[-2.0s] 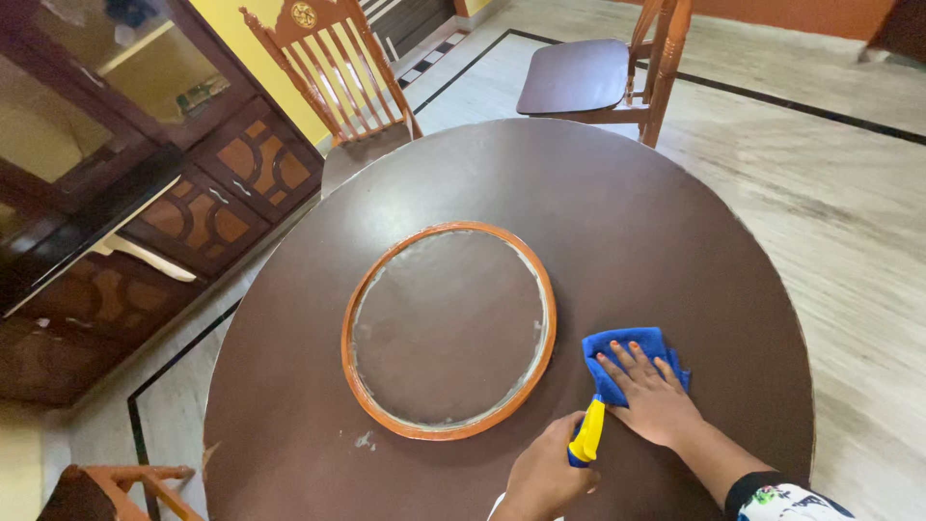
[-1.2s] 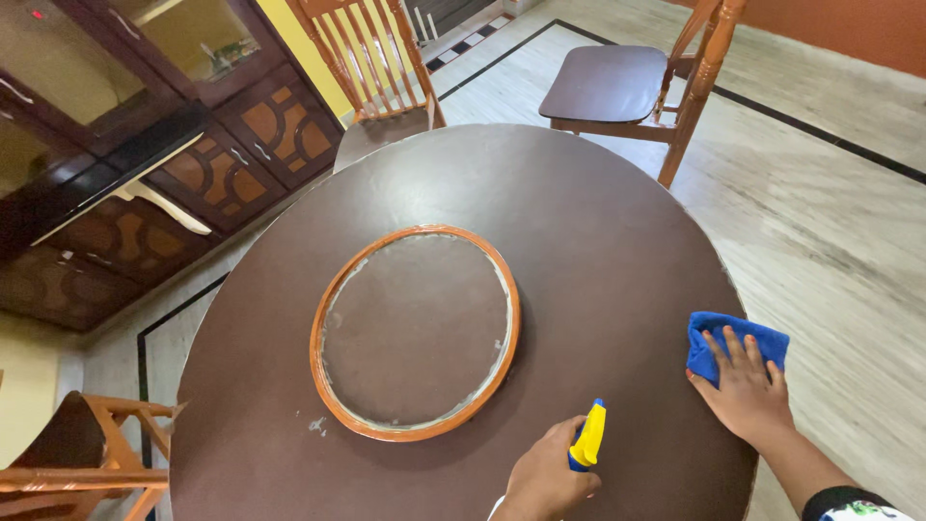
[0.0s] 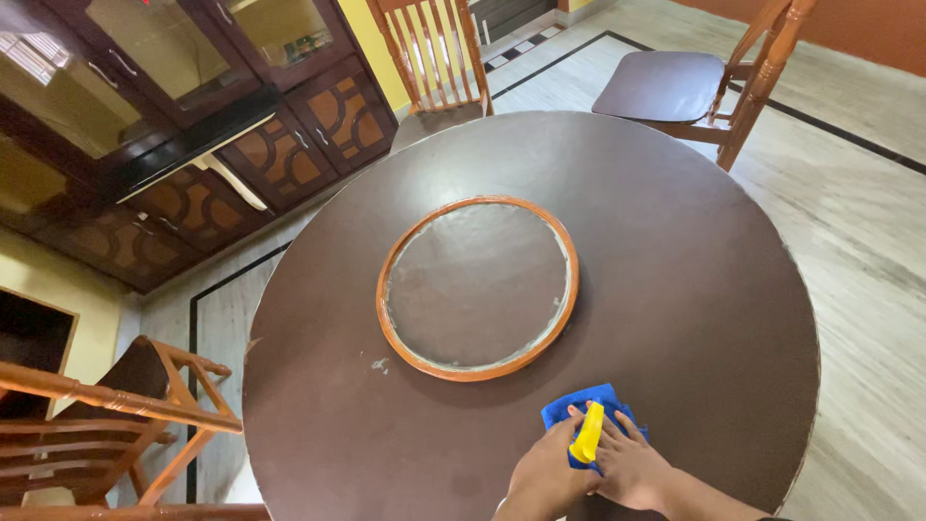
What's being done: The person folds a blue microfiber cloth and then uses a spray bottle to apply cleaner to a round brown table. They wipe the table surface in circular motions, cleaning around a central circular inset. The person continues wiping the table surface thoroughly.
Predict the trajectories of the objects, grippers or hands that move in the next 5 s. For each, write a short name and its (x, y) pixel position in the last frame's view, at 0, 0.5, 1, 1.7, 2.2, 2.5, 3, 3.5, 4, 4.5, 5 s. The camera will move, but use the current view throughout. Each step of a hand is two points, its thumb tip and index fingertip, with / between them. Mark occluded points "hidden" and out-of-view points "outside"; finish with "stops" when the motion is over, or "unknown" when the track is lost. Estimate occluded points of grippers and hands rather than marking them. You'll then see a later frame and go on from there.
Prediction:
blue microfiber cloth: (590, 412) (602, 367) (640, 314) (745, 270) (794, 326) (765, 276) (676, 355) (629, 312) (593, 263) (603, 212) (674, 182)
spray bottle with yellow and blue nozzle: (584, 447) (601, 426) (633, 379) (671, 356) (660, 382) (649, 387) (636, 382) (621, 348) (622, 305) (628, 301) (626, 323)
left hand: (596, 483)/(583, 419) (613, 461)/(594, 399) (650, 406)/(622, 358) (690, 381)/(656, 337) (682, 404)/(644, 358) (673, 413)/(634, 361) (659, 405)/(620, 357) (647, 357)/(604, 323) (644, 313)/(605, 289) (651, 308)/(609, 287) (650, 332)/(608, 310)
right hand: (585, 483)/(569, 427) (591, 418)/(579, 372) (637, 355)/(616, 316) (720, 307)/(719, 264) (784, 312)/(792, 302) (759, 305)/(773, 270) (678, 418)/(648, 364) (645, 361)/(618, 331) (610, 303)/(578, 283) (605, 250)/(583, 220) (665, 217)/(658, 186)

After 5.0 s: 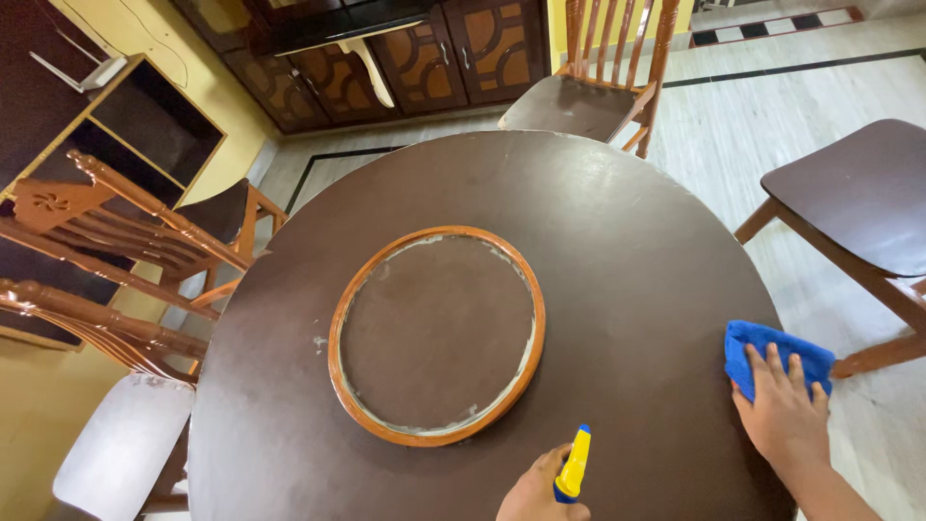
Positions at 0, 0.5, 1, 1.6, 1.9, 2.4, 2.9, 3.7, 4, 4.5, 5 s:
blue microfiber cloth: (774, 357) (564, 440) (723, 439) (637, 480) (622, 502) (763, 395) (608, 426) (578, 344) (614, 291) (721, 255) (659, 393)
spray bottle with yellow and blue nozzle: (570, 478) (548, 496) (548, 513) (534, 505) (526, 504) (556, 473) (571, 442) (591, 421) stops
left hand: (580, 510)/(569, 446) outside/(554, 460) outside/(556, 477) outside/(543, 472) outside/(533, 469) (566, 503)/(553, 441) (588, 465)/(564, 409) (611, 443)/(574, 391) (612, 440)/(576, 391) (617, 441)/(585, 392) (608, 443)/(577, 393)
right hand: (729, 389)/(750, 348) (555, 506)/(536, 449) (671, 471)/(693, 417) outside/(637, 469) outside/(601, 501) (720, 431)/(740, 383) (596, 459)/(572, 450) (593, 396)/(557, 358) (610, 336)/(593, 294) (691, 287)/(696, 247) (653, 412)/(633, 403)

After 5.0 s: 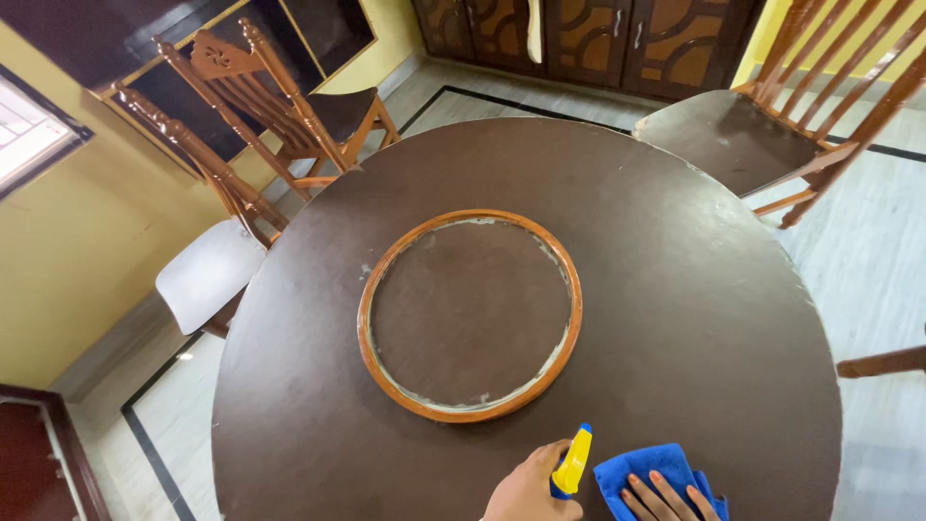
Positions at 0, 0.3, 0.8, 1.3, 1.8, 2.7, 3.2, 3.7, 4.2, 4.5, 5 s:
blue microfiber cloth: (655, 482) (695, 450) (716, 393) (541, 375) (410, 397) (416, 264) (494, 243) (394, 298) (511, 259) (509, 279) (438, 321)
spray bottle with yellow and blue nozzle: (567, 475) (549, 467) (480, 457) (396, 478) (352, 454) (361, 393) (363, 396) (373, 402) (368, 404) (365, 375) (381, 363)
round brown turntable with wooden rim: (470, 314) (470, 314) (470, 314) (470, 314) (473, 333) (498, 331) (514, 332) (490, 328) (512, 331) (505, 328) (486, 328)
left hand: (571, 504)/(567, 440) (554, 501)/(547, 438) (489, 486)/(480, 431) (402, 504)/(401, 448) (354, 476)/(360, 430) (361, 409)/(365, 373) (365, 413)/(366, 377) (373, 420)/(374, 385) (367, 422)/(372, 388) (368, 391)/(367, 356) (385, 369)/(380, 339)
right hand: (640, 495)/(623, 476) (678, 474)/(664, 437) (663, 409)/(688, 376) (529, 395)/(549, 360) (384, 447)/(385, 394) (397, 295)/(401, 262) (469, 267)/(483, 235) (371, 326)/(375, 291) (479, 281)/(496, 249) (478, 303)/(496, 270) (422, 358)/(423, 321)

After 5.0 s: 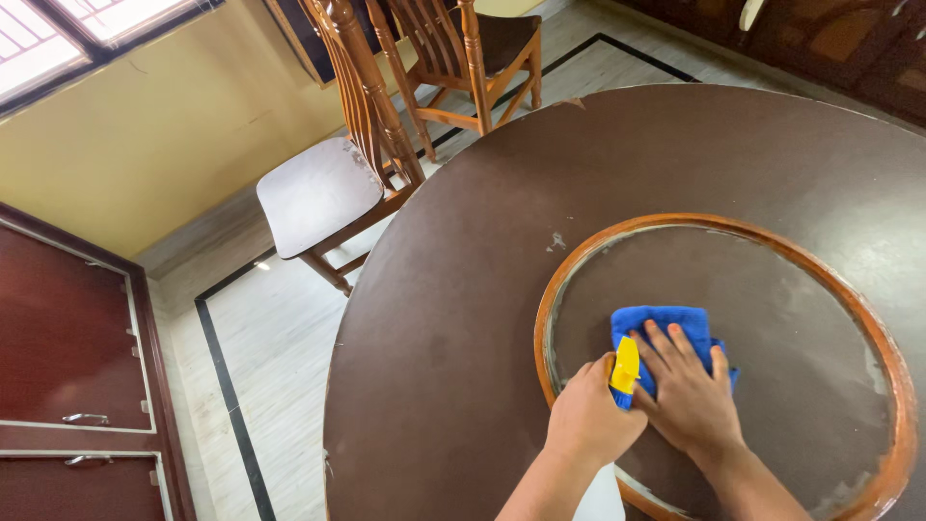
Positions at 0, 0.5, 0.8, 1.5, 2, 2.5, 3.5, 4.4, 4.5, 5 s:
blue microfiber cloth: (668, 344) (856, 357) (666, 343) (839, 405) (651, 434) (838, 469) (893, 460) (875, 465) (839, 476) (813, 484)
spray bottle with yellow and blue nozzle: (619, 391) (613, 401) (587, 410) (608, 444) (613, 479) (640, 508) (710, 503) (718, 507) stops
left hand: (634, 406)/(615, 355) (626, 422)/(606, 363) (605, 431)/(580, 369) (624, 472)/(599, 404) (631, 516)/(609, 443) outside/(635, 464) outside/(700, 455) outside/(709, 460) stops
right hand: (634, 384)/(642, 336) (782, 362)/(821, 327) (627, 376)/(640, 330) (777, 422)/(805, 382) (629, 487)/(618, 445) (827, 503)/(825, 473) (871, 502)/(861, 467) (848, 499)/(847, 470) (810, 507)/(815, 485) (790, 500)/(795, 492)

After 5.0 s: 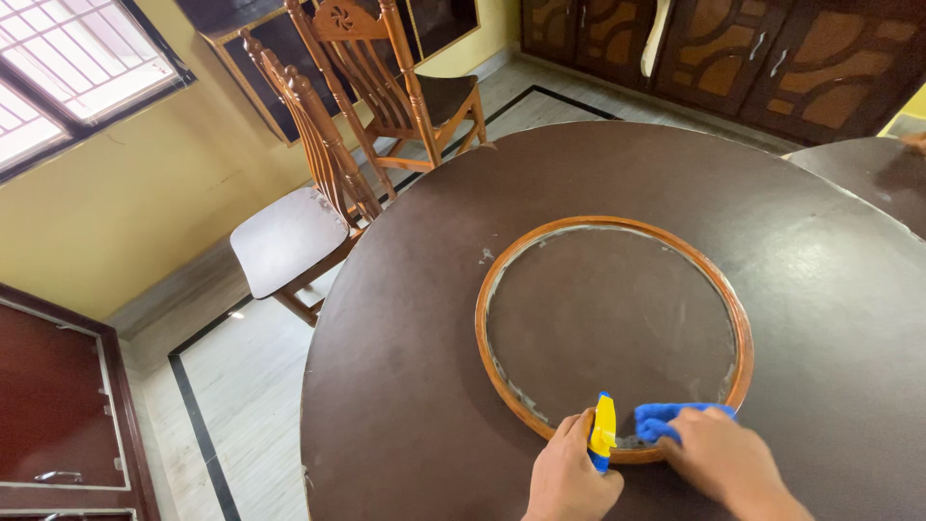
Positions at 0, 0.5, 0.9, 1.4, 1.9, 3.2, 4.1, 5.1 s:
blue microfiber cloth: (677, 421) (596, 390) (530, 352) (544, 259) (685, 291) (592, 266) (586, 403) (646, 469)
spray bottle with yellow and blue nozzle: (602, 443) (551, 442) (519, 412) (522, 387) (530, 387) (519, 393) (547, 426) (570, 441)
left hand: (608, 470)/(591, 408) (563, 460)/(546, 405) (536, 430)/(517, 378) (536, 405)/(515, 357) (546, 406)/(520, 359) (535, 413)/(512, 363) (566, 443)/(540, 389) (579, 462)/(563, 403)
right hand: (660, 435)/(668, 432) (577, 428)/(580, 390) (519, 405)/(504, 363) (526, 298)/(529, 262) (646, 322)/(662, 286) (578, 279)/(570, 257) (568, 455)/(556, 406) (650, 520)/(629, 462)

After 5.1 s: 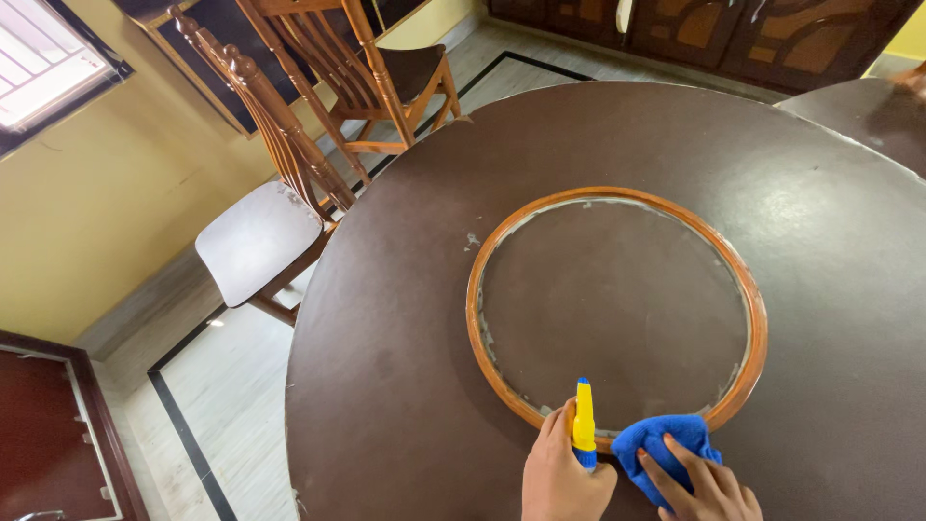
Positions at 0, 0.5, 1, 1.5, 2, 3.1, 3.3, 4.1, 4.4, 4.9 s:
blue microfiber cloth: (664, 452) (796, 343) (743, 414) (761, 385) (713, 216) (588, 402) (661, 413) (652, 516) (815, 512) outside
spray bottle with yellow and blue nozzle: (584, 437) (591, 440) (604, 444) (598, 437) (550, 437) (524, 473) (537, 493) outside outside outside
round brown turntable with wooden rim: (615, 318) (617, 322) (611, 316) (617, 313) (626, 319) (598, 319) (598, 324) (619, 337) stops
left hand: (597, 459)/(574, 396) (601, 467)/(582, 403) (611, 472)/(592, 404) (608, 464)/(584, 398) (569, 461)/(543, 399) (539, 504)/(522, 431) outside/(534, 446) outside/(574, 505) outside/(590, 519) outside
right hand: (673, 504)/(646, 445) (788, 387)/(784, 341) (741, 469)/(723, 412) (756, 430)/(744, 382) (684, 239)/(688, 209) (593, 455)/(555, 414) (652, 468)/(620, 413) outside/(602, 499) (720, 518)/(775, 462) outside

